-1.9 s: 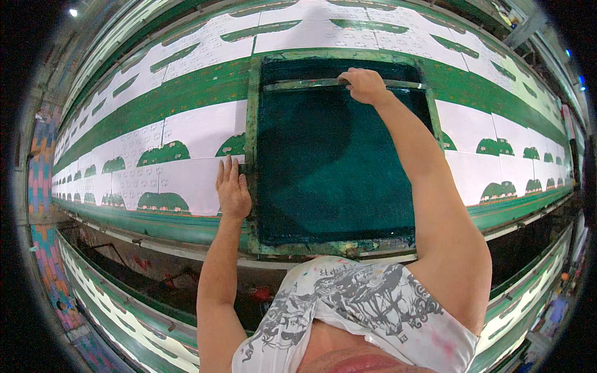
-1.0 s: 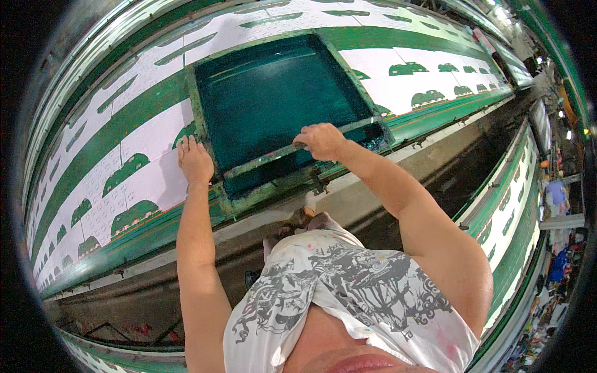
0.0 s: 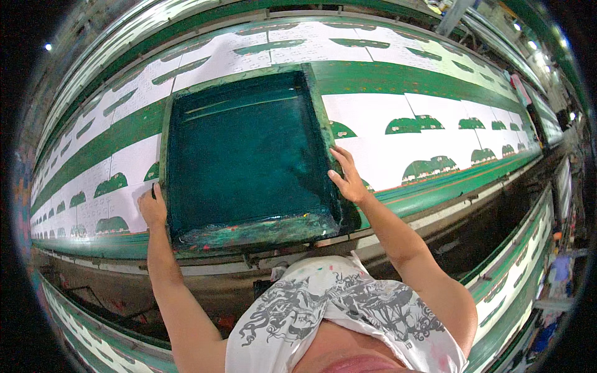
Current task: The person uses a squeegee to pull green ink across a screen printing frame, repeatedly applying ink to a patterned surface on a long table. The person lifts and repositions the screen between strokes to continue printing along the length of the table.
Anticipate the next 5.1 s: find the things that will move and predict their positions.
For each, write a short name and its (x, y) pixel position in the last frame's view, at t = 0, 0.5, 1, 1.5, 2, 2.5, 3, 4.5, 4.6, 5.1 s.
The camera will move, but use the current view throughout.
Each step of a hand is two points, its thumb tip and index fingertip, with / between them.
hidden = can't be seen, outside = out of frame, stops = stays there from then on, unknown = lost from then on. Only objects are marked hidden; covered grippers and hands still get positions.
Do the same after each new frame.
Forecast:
green screen printing frame: (250, 159) (252, 161) (261, 155) (354, 132) (416, 127) (430, 130) stops
paint-stained squeegee: (257, 230) (257, 230) (257, 230) (257, 230) (257, 230) (257, 230) (257, 230) (455, 164) (448, 146) (427, 95)
left hand: (157, 185)/(152, 192) (157, 187)/(158, 196) (146, 181)/(156, 186) (216, 137)/(232, 140) (340, 130)/(342, 141) (373, 138)/(375, 146) (381, 138)/(373, 156) (390, 147)/(383, 130) stops
right hand: (328, 172)/(330, 150) (352, 159)/(347, 151) (360, 139)/(349, 129) (443, 116)/(431, 110) (479, 126)/(468, 121) (489, 134)/(476, 128) (479, 138)/(476, 132) (454, 167)/(447, 159) (447, 149)/(440, 141) (423, 102)/(415, 93)

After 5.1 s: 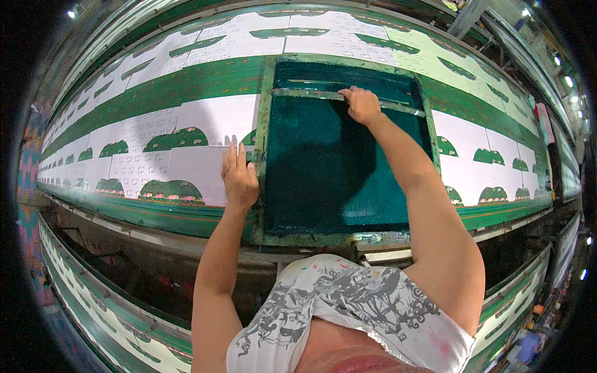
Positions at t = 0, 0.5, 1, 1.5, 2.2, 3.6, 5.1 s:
green screen printing frame: (343, 149) (343, 149) (343, 149) (343, 149) (343, 149) (366, 148) (487, 158)
paint-stained squeegee: (349, 97) (350, 87) (355, 129) (353, 196) (350, 216) (498, 210) (498, 210)
left hand: (250, 165)/(240, 143) (246, 167)/(236, 147) (247, 160)/(239, 140) (249, 150)/(239, 132) (235, 153)/(231, 141) (221, 141)/(220, 149) (464, 153)/(445, 165)
right hand: (352, 106)/(341, 94) (354, 93)/(347, 85) (360, 138)/(353, 128) (358, 209)/(349, 201) (375, 219)/(375, 199) (464, 168)/(454, 152) (526, 174)/(518, 166)

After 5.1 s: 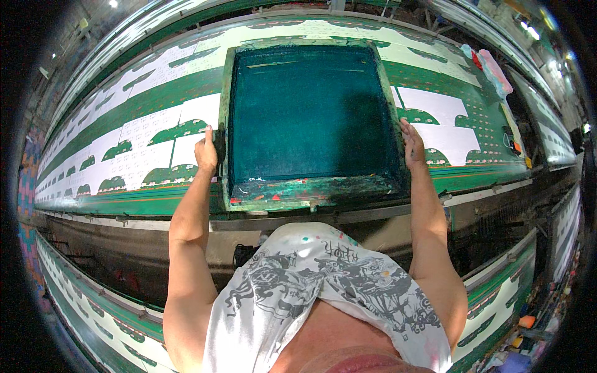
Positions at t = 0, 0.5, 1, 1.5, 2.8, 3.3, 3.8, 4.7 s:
paint-stained squeegee: (315, 189) (315, 189) (315, 189) (326, 188) (318, 135) (314, 86) (317, 78) (326, 154)
left hand: (208, 125)/(214, 145) (224, 126)/(225, 145) (230, 131)/(227, 148) (241, 142)/(228, 128) (242, 141)/(238, 129) (241, 148)/(233, 133) (241, 150)/(231, 134) (242, 139)/(236, 127)
right hand: (410, 124)/(401, 118) (418, 127)/(407, 122) (385, 148)/(387, 132) (346, 198)/(336, 185) (331, 139)/(318, 130) (321, 89)/(313, 84) (322, 79)/(314, 75) (338, 156)/(327, 149)

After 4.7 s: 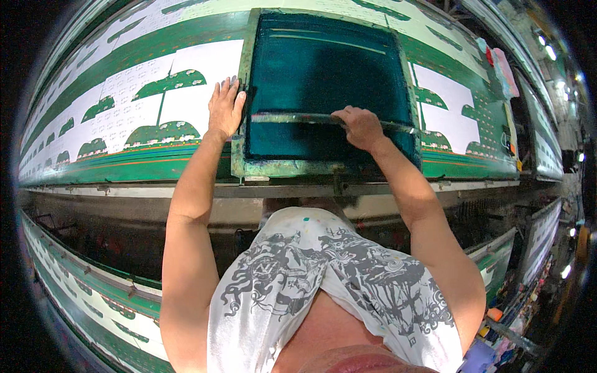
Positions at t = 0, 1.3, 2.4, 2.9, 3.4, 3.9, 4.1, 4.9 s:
green screen printing frame: (328, 91) (347, 90) (355, 85) (428, 96) (466, 116) (473, 123) stops
paint-stained squeegee: (334, 119) (495, 165) stops
left hand: (242, 95)/(236, 81) (215, 90)/(198, 89) (209, 86)/(211, 106) (311, 54)/(313, 76) (415, 89)/(411, 104) (430, 103)/(425, 116) (434, 106)/(428, 118) (444, 112)/(430, 123)
right hand: (348, 124)/(336, 115) (405, 128)/(412, 113) (433, 119)/(422, 108) (483, 116)/(474, 106) (501, 133)/(495, 127) (504, 142)/(498, 135) stops

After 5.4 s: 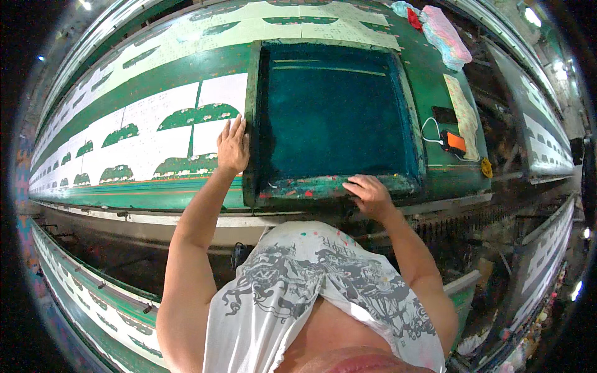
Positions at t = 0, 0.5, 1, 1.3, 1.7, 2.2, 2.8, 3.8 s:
paint-stained squeegee: (338, 186) (334, 174) (333, 167) (330, 108) (327, 68) (329, 68) (333, 156) (339, 185)
left hand: (245, 136)/(243, 119) (245, 134)/(245, 117) (245, 137)/(247, 120) (241, 143)/(244, 125) (238, 144)/(242, 126) (238, 144)/(242, 127) (243, 138)/(245, 122) (259, 130)/(256, 131)
right hand: (355, 197)/(346, 184) (347, 177)/(340, 168) (346, 172)/(333, 159) (337, 114)/(324, 104) (329, 74)/(320, 68) (329, 74)/(323, 68) (340, 159)/(330, 151) (405, 166)/(407, 158)

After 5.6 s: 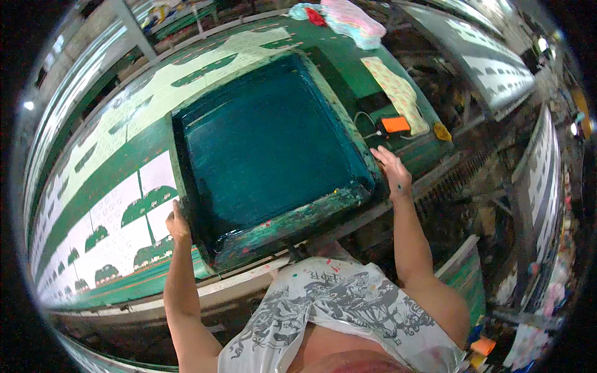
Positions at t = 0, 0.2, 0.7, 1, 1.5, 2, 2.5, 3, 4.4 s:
green screen printing frame: (271, 157) (273, 153) (205, 180) (156, 227) (126, 308) (125, 343) (105, 317) (102, 259) (164, 260)
left hand: (178, 198)/(188, 206) (164, 196)/(179, 202) (132, 251)/(151, 254) (121, 305)/(138, 299) outside/(153, 365) outside outside (101, 327)/(108, 320) (78, 189)/(94, 201)
right hand: (398, 160)/(382, 150) (407, 156)/(385, 137) (376, 114)/(345, 108) (300, 100)/(268, 101) (145, 153)/(132, 172) (88, 219)/(86, 229) (100, 183)/(93, 197) (163, 189)/(150, 173) outside/(296, 369)

